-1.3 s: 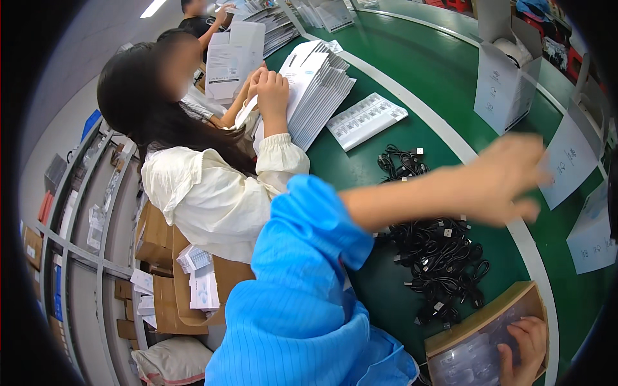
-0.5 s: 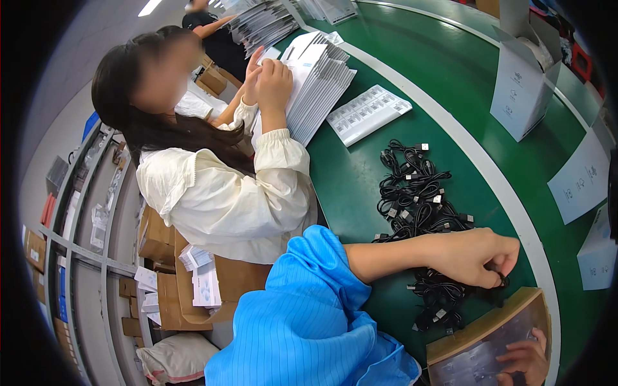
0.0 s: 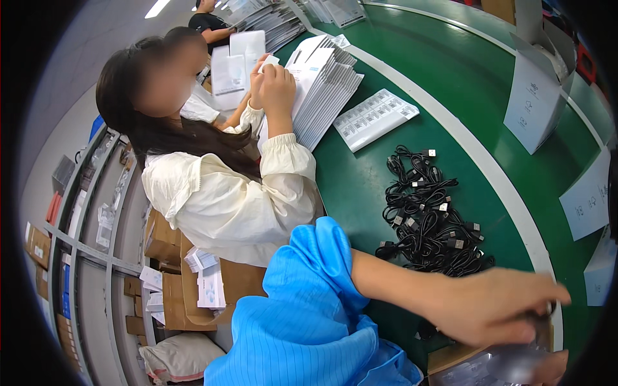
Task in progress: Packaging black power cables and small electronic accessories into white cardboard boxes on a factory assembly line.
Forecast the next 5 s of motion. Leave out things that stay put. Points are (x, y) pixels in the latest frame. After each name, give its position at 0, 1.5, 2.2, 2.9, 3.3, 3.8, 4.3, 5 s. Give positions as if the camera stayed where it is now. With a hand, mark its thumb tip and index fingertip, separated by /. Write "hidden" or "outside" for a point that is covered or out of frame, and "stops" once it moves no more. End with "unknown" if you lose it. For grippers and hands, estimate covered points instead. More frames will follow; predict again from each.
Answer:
coiled black USB cable: (541, 314) (541, 356) (538, 340) (538, 315) (538, 315) (537, 315) (524, 158) (541, 279)
small clear plastic accessory packet: hidden hidden hidden hidden hidden (536, 351) (526, 163) (534, 274)
left hand: (529, 329)/(554, 298) (536, 369)/(567, 325) (523, 354)/(533, 336) (524, 324)/(526, 312) (523, 326)/(526, 313) (524, 326)/(528, 311) (515, 165)/(521, 164) (538, 285)/(531, 289)
right hand: (539, 369)/(539, 367) (541, 353)/(550, 340) unknown

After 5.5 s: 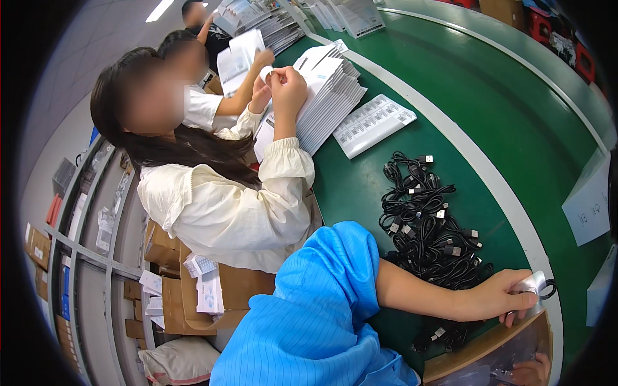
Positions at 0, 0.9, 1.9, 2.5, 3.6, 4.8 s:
small clear plastic accessory packet: (529, 285) (527, 298) (526, 304) stops
right hand: (505, 382)/(513, 375) outside/(542, 371) (505, 381)/(524, 351) (508, 378)/(529, 348) (508, 379)/(530, 348) outside/(529, 350)

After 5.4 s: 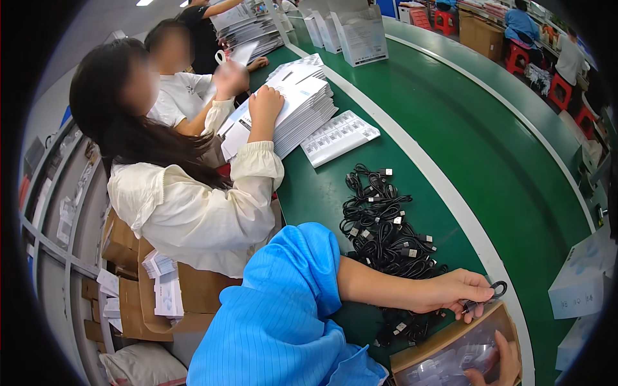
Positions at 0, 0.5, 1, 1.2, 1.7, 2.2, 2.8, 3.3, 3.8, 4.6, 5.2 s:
right hand: (474, 372)/(497, 334) (489, 367)/(496, 359) (490, 359)/(504, 336) (486, 364)/(503, 332) (473, 369)/(497, 330) (471, 371)/(495, 330) (468, 374)/(496, 334) (472, 373)/(490, 338) (466, 378)/(491, 343) outside/(484, 344) (457, 383)/(481, 350)

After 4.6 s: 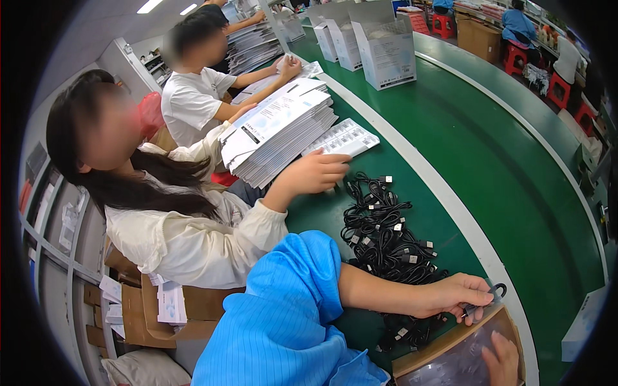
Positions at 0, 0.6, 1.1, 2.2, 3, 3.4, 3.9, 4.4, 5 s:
coiled black USB cable: (485, 298) (486, 299) (493, 301) (486, 299) (466, 84) (375, 3) (369, 28) (365, 23) (404, 42)
small clear plastic accessory packet: (481, 304) (483, 303) (489, 306) (481, 304) (469, 93) (377, 13) (367, 36) (365, 31) hidden
left hand: (489, 292)/(488, 301) (489, 294)/(484, 303) (493, 298)/(491, 305) (486, 297)/(485, 303) (470, 75)/(472, 78) (385, 6)/(373, 1) (370, 34)/(364, 27) (367, 30)/(366, 25) (400, 40)/(402, 40)
right hand: outside/(487, 348) outside/(483, 354) (469, 380)/(498, 342) (482, 373)/(518, 350) (481, 377)/(485, 358) (483, 376)/(488, 355) (481, 380)/(486, 360) stops

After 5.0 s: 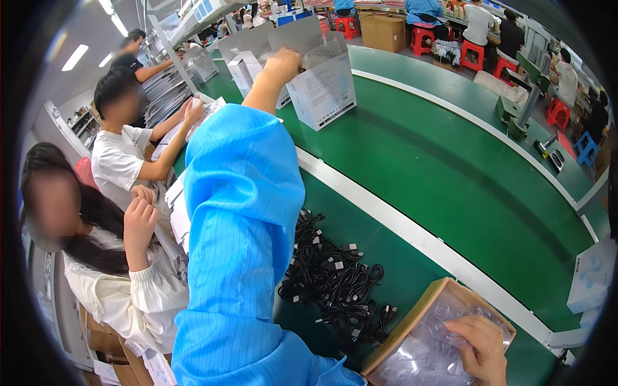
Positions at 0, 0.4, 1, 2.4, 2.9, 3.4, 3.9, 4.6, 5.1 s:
coiled black USB cable: hidden hidden hidden hidden (354, 213) (412, 270) (482, 341) (441, 260) (412, 215)
small clear plastic accessory packet: (454, 333) (450, 334) (472, 331) (474, 337) (477, 333) (483, 324) (397, 192) (236, 34) (413, 221)
left hand: (296, 67)/(298, 66) (299, 76)/(294, 64) (321, 77)/(308, 64) (334, 227)/(327, 202) (362, 221)/(354, 210) (434, 299)/(467, 255) (450, 360)/(495, 332) (226, 26)/(234, 19) (411, 205)/(421, 218)
right hand: (459, 344)/(452, 326) (460, 340)/(447, 329) (475, 331)/(470, 322) (476, 337)/(477, 330) (478, 335)/(480, 328) (485, 334)/(485, 327) (466, 327)/(464, 314) (467, 300)/(462, 287) (446, 300)/(449, 267)

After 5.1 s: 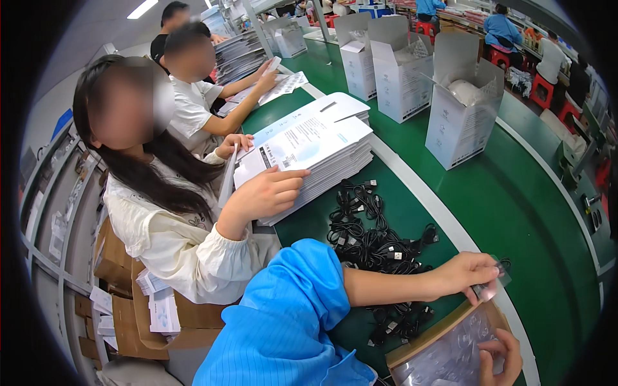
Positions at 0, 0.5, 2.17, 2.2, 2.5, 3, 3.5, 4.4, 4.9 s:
coiled black USB cable: (491, 275) (474, 263) hidden hidden hidden hidden hidden hidden hidden
small clear plastic accessory packet: (491, 281) (479, 262) hidden hidden hidden hidden hidden hidden hidden
coiled black USB cable: (424, 239) (424, 239) (424, 239) (424, 239) (424, 239) (408, 215) (434, 226) (483, 247) (484, 248)
small clear plastic accessory packet: hidden hidden hidden hidden hidden (483, 317) (478, 304) (477, 246) (482, 245)
left hand: (496, 267)/(496, 278) (483, 248)/(487, 260) (407, 65)/(403, 64) (415, 65)/(407, 63) (408, 61)/(400, 53) (412, 221)/(408, 204) (461, 342)/(490, 340) (474, 232)/(482, 240) (477, 232)/(479, 242)
right hand: (485, 354)/(500, 329) (461, 351)/(478, 314) (459, 335)/(469, 306) (461, 335)/(471, 307) (453, 328)/(471, 302) (484, 325)/(495, 316) (477, 324)/(480, 295) (443, 329)/(459, 299) (459, 312)/(462, 292)

